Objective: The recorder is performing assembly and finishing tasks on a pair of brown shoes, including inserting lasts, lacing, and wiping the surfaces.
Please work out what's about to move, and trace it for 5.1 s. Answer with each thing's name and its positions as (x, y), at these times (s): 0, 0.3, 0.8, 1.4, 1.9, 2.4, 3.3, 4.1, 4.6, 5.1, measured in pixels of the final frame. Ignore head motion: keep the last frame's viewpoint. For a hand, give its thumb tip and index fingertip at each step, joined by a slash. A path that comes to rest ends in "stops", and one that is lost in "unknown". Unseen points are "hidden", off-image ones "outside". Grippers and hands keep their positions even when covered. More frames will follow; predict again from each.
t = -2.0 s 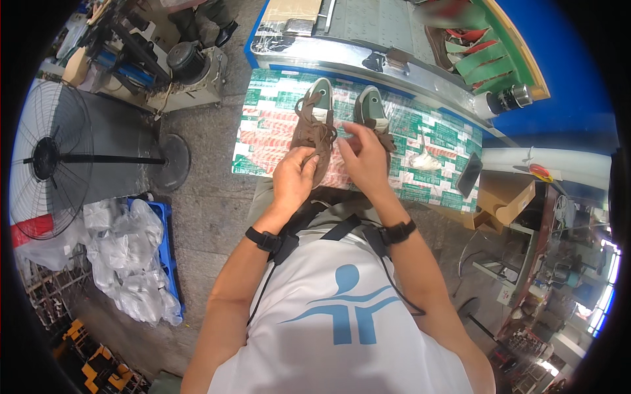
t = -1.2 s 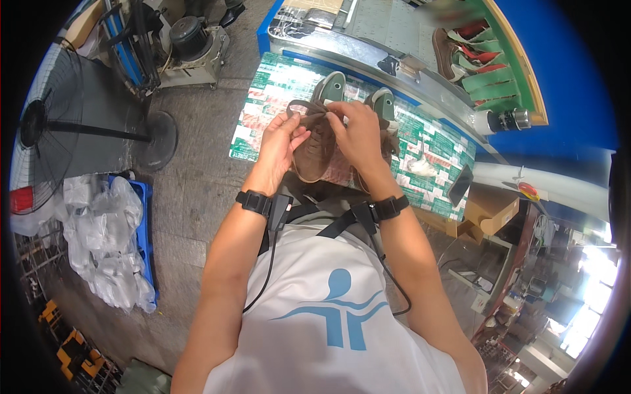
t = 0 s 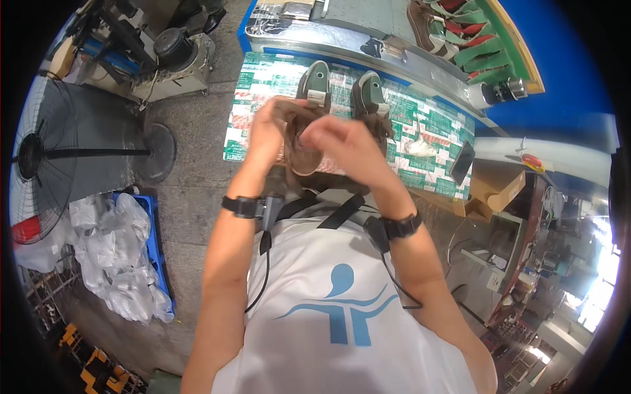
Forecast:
metal hand tool with white wrapped handle: (422, 148) (422, 148) (422, 148) (422, 148) (415, 145) (362, 139) (349, 116) (371, 128) (345, 138) (338, 135)
left hand: (286, 103)/(301, 103) (266, 126)/(277, 127) (250, 140)/(262, 142) (252, 132)/(247, 116) (296, 97)/(298, 106) (313, 92)/(315, 105) (318, 137)/(318, 138) (308, 112)/(313, 105) (301, 109)/(308, 102) (299, 110)/(303, 102)
right hand: (311, 139)/(306, 138) (314, 118)/(320, 107) (316, 200)/(315, 196) (340, 153)/(340, 149) (403, 148)/(414, 137) (357, 136)/(350, 129) (336, 119)/(333, 109) (355, 130)/(346, 121) (333, 141)/(336, 123) (323, 136)/(331, 120)

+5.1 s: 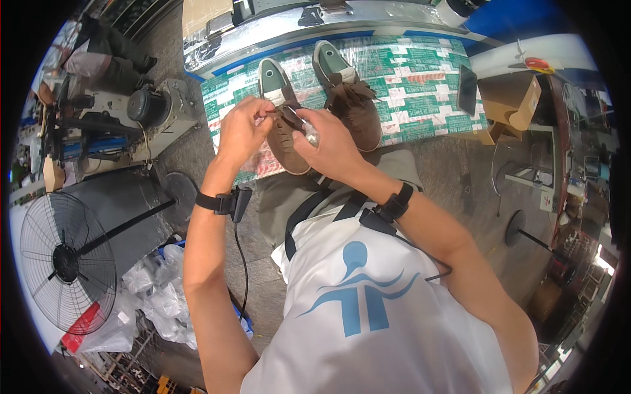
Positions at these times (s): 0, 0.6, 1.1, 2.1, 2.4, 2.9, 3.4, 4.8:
metal hand tool with white wrapped handle: (309, 131) (366, 90) (336, 119) (411, 76) (474, 80) (313, 120) (339, 140) (299, 184)
left hand: (266, 119)/(266, 110) (269, 116)/(269, 108) (273, 120)/(270, 112) (278, 115)/(270, 107) (270, 100)/(265, 100) (269, 68)/(272, 71) (257, 77)/(252, 61) (281, 72)/(265, 54)
right hand: (297, 137)/(300, 115) (398, 59)/(360, 43) (320, 128)/(319, 107) (450, 56)/(395, 22) (499, 68)/(475, 52) (306, 111)/(297, 124) (339, 115)/(319, 117) (297, 194)/(282, 153)

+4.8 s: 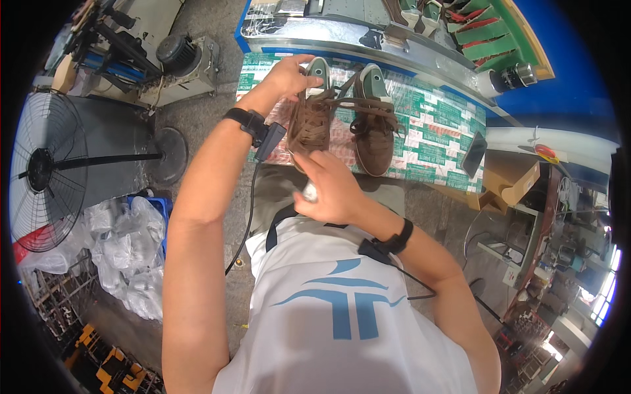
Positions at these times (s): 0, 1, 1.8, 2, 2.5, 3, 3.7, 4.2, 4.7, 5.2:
brown suede sneaker with green last: (311, 113) (310, 117) (309, 117) (309, 113) (310, 110) (309, 113) (284, 91) (282, 96) stops
metal hand tool with white wrapped handle: (310, 189) (347, 176) (338, 165) (316, 149) (318, 138) (358, 153) (426, 138) (429, 140) stops
left hand: (323, 82)/(314, 59) (321, 76)/(311, 58) (322, 77)/(311, 60) (323, 76)/(313, 58) (323, 74)/(312, 57) (313, 81)/(295, 64) (290, 98)/(277, 58) (332, 144)/(317, 143) (351, 102)/(350, 103) (337, 104)/(343, 99)
right hand: (298, 197)/(299, 155) (335, 181)/(345, 143) (325, 163)/(337, 123) (304, 154)/(313, 114) (307, 143)/(315, 110) (341, 157)/(355, 114) (411, 138)/(432, 122) (411, 132)/(433, 118) (381, 125)/(382, 121) (369, 108)/(367, 96)

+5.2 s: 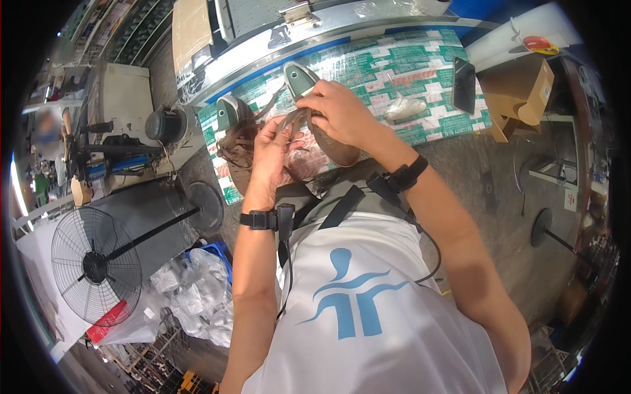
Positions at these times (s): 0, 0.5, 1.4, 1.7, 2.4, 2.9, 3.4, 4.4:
brown suede sneaker with green last: (321, 116) (323, 113) (324, 113) (327, 113) (326, 112) (326, 112) (326, 109) (330, 104)
metal hand tool with white wrapped handle: (404, 107) (404, 107) (404, 107) (399, 108) (359, 127) (351, 118) (433, 89) (379, 68)
left hand: (288, 125)/(292, 116) (291, 135)/(300, 119) (259, 119)/(255, 110) (319, 118)/(306, 107) (215, 98)/(195, 90) (318, 116)/(310, 106) (319, 109)/(315, 103) (321, 105)/(314, 102)
right hand: (313, 116)/(303, 106) (315, 112)/(305, 105) (356, 157)/(342, 146) (394, 121)/(386, 98) (353, 134)/(347, 124) (338, 115)/(338, 106) (424, 78)/(427, 68) (351, 66)/(352, 58)

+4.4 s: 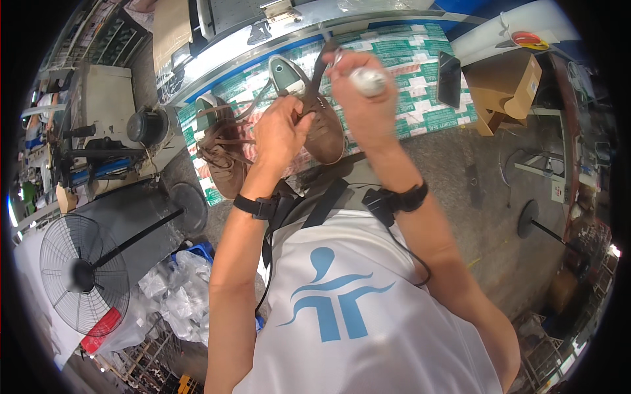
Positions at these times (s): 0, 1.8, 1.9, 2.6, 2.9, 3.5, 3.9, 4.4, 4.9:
metal hand tool with white wrapped handle: (365, 80) (336, 121) (336, 121) (345, 140) (355, 138) (337, 127) (336, 126) (345, 156) (318, 144)
left hand: (303, 113)/(295, 110) (299, 68)/(277, 55) stops
right hand: (334, 76)/(336, 67) (329, 133)/(324, 98) (328, 132)/(324, 97) (339, 149)/(340, 113) (347, 149)/(347, 114) (326, 136)/(328, 103) (326, 137)/(326, 103) (338, 162)/(338, 121) (312, 152)/(304, 114)

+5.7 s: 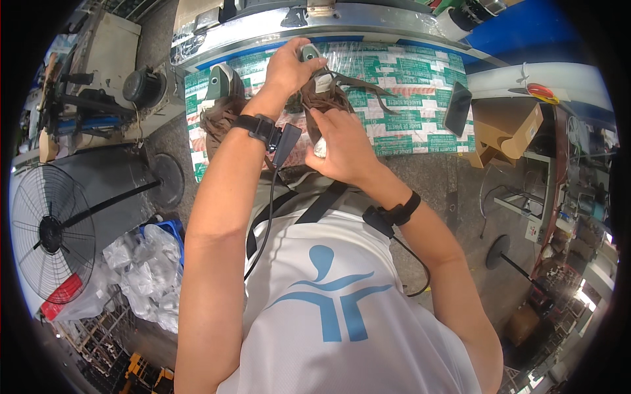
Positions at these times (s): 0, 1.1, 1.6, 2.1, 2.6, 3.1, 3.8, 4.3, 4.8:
brown suede sneaker with green last: (223, 111) (223, 111) (223, 111) (223, 111) (223, 108) (188, 84) outside stops
brown suede sneaker with green last: (322, 101) (323, 102) (323, 103) (325, 105) (316, 84) (197, 9) outside stops
metal hand tool with white wrapped handle: (320, 144) (342, 139) (348, 146) (388, 119) (400, 115) stops
brown suede sneaker with loose laces: hidden hidden hidden hidden hidden outside outside outside (330, 47)
left hand: (323, 62)/(306, 45) (325, 63)/(307, 45) (322, 62)/(304, 43) (319, 61)/(303, 44) (244, 136)/(211, 109) (204, 92)/(210, 85) (230, 16)/(221, 2) (242, 65)/(238, 42) (329, 107)/(309, 63)
right hand: (311, 150)/(315, 111) (329, 149)/(329, 117) (334, 158)/(332, 124) (378, 127)/(381, 100) (310, 125)/(322, 95) (247, 55)/(255, 38) outside outside (324, 25)/(312, 20)

